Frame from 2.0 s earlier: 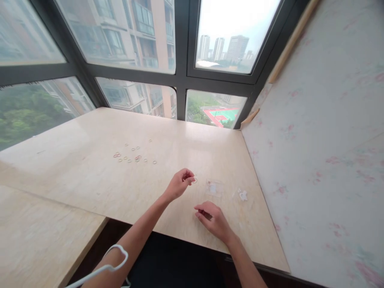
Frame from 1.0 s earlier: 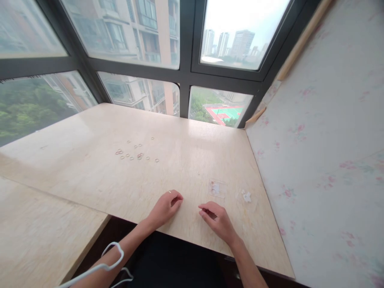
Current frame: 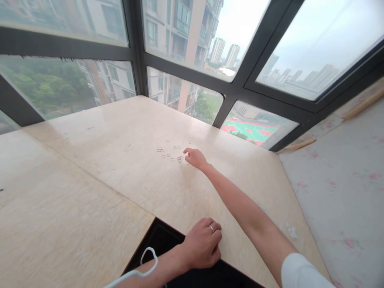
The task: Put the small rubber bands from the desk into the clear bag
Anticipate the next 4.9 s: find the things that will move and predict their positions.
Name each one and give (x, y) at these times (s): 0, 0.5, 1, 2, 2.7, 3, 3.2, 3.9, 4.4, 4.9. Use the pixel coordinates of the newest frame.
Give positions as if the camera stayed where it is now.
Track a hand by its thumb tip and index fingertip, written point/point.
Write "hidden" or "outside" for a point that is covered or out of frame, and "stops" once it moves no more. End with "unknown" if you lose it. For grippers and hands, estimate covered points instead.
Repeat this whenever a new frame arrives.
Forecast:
small red rubber band: (180, 158) (184, 160) (189, 170) (268, 211) hidden hidden hidden hidden hidden hidden
left hand: (216, 248)/(218, 244) (216, 247)/(218, 243) (216, 246)/(219, 244) (220, 242)/(222, 246) (221, 238)/(221, 242) (211, 196)/(209, 199) (185, 165)/(183, 165) (179, 158)/(180, 160) stops
right hand: (188, 157)/(184, 154) (187, 162)/(186, 161) (193, 172)/(191, 172) (269, 213)/(268, 213) (275, 218)/(270, 217) (257, 236)/(251, 235) (258, 238)/(251, 236) stops

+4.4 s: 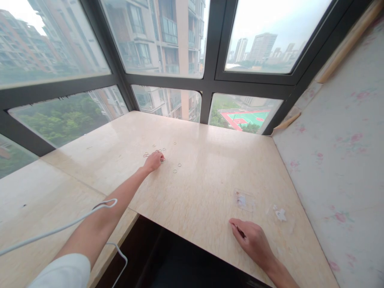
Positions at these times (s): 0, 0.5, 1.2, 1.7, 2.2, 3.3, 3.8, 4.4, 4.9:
small red rubber band: (163, 159) (163, 159) (182, 162) (239, 193) hidden hidden hidden hidden hidden
small red rubber band: (146, 154) (146, 154) (146, 154) (146, 154) (146, 154) (146, 154) (146, 157) (143, 165) (152, 172)
left hand: (162, 158)/(163, 160) (162, 159)/(164, 161) (181, 160)/(182, 161) (236, 191)/(237, 193) (230, 193)/(230, 194) (200, 247)/(199, 245) unknown
right hand: (234, 225)/(229, 225) (234, 224)/(229, 225) (234, 224)/(229, 225) (235, 222)/(230, 224) (236, 223)/(230, 223) (157, 168)/(156, 167) (144, 158)/(144, 156) (141, 165)/(141, 165) (147, 171)/(152, 173)

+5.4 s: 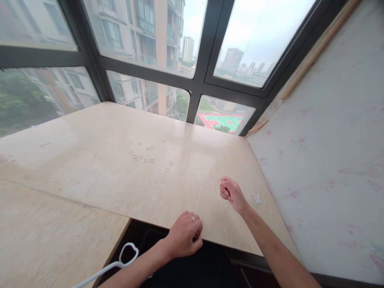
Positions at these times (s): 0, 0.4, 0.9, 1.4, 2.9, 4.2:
small red rubber band: (220, 182) (233, 191) hidden hidden hidden hidden
small red rubber band: (134, 157) (134, 157) (134, 157) (134, 157) (132, 156) (229, 188)
left hand: (196, 236)/(197, 235) (197, 235)/(198, 235) (193, 236)/(195, 231) (165, 168)/(162, 170) (132, 156)/(133, 156) (226, 187)/(228, 190)
right hand: (221, 183)/(223, 184) (235, 191)/(235, 194) (223, 206)/(221, 208) (222, 207)/(220, 209) (222, 208)/(219, 210) (226, 206)/(222, 206)

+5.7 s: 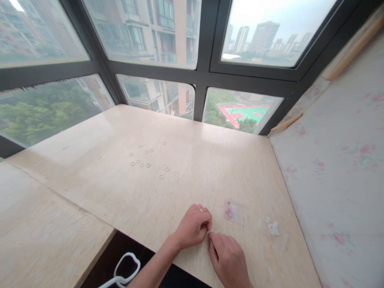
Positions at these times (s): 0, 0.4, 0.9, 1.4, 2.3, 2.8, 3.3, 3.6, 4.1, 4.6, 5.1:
small green rubber band: (161, 176) (161, 176) (161, 176) (161, 176) (162, 178) (170, 189) (237, 204) (245, 209) hidden hidden hidden
left hand: (202, 227)/(208, 230) (204, 225)/(209, 229) (207, 221)/(210, 225) (188, 237)/(193, 241) outside outside outside (169, 286)/outside (159, 240)/(164, 237) (163, 173)/(163, 171) (167, 170)/(167, 173)
right hand: (213, 240)/(209, 241) (214, 239)/(211, 244) (215, 237)/(210, 242) (211, 235)/(208, 235) (164, 183)/(162, 179) (172, 194)/(170, 194) (236, 206)/(237, 206) (247, 212)/(247, 212) (238, 231)/(236, 228) (230, 239)/(228, 236) (230, 237)/(226, 234)

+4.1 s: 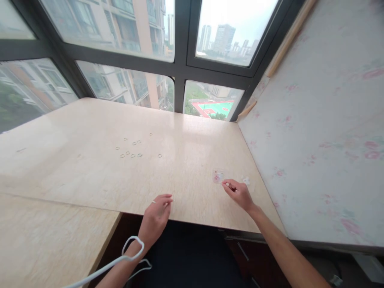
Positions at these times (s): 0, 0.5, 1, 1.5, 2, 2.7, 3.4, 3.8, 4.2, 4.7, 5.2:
small green rubber band: (160, 156) (160, 156) (158, 158) (209, 161) (226, 171) hidden hidden hidden hidden hidden hidden
small green rubber band: (140, 155) (140, 155) (140, 155) (140, 155) (140, 155) (140, 155) (140, 155) (140, 157) (143, 161) (169, 156) (225, 159)
left hand: (168, 204)/(171, 202) (157, 158)/(157, 157) (160, 156)/(160, 159) (209, 155)/(207, 159) (225, 168)/(225, 169) (193, 187)/(194, 189) (174, 197)/(177, 197) stops
right hand: (225, 185)/(223, 185) (220, 192)/(218, 192) (220, 191)/(217, 192) (220, 191)/(216, 191) (220, 191)/(216, 192) (216, 192)/(214, 194) (148, 162)/(146, 161) (140, 161)/(138, 157) (143, 161)/(143, 160) (167, 158)/(170, 158) (224, 160)/(227, 159)

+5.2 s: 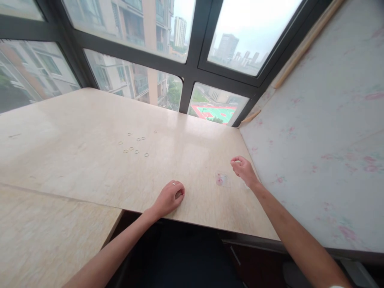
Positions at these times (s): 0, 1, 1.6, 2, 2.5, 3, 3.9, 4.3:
small green rubber band: (146, 154) (146, 154) (146, 157) (152, 149) (199, 153) (225, 169) hidden hidden
left hand: (180, 194)/(183, 196) (155, 168)/(158, 164) (146, 156)/(147, 158) (155, 148)/(153, 153) (201, 153)/(196, 156) (221, 168)/(224, 171) (216, 188)/(216, 192) (183, 208)/(185, 210)
right hand: (230, 163)/(232, 163) (225, 197)/(224, 198) (224, 201)/(221, 200) (224, 200)/(222, 200) (224, 198)/(221, 200) (225, 196)/(221, 197) (225, 197)/(222, 197) (212, 194)/(210, 196)

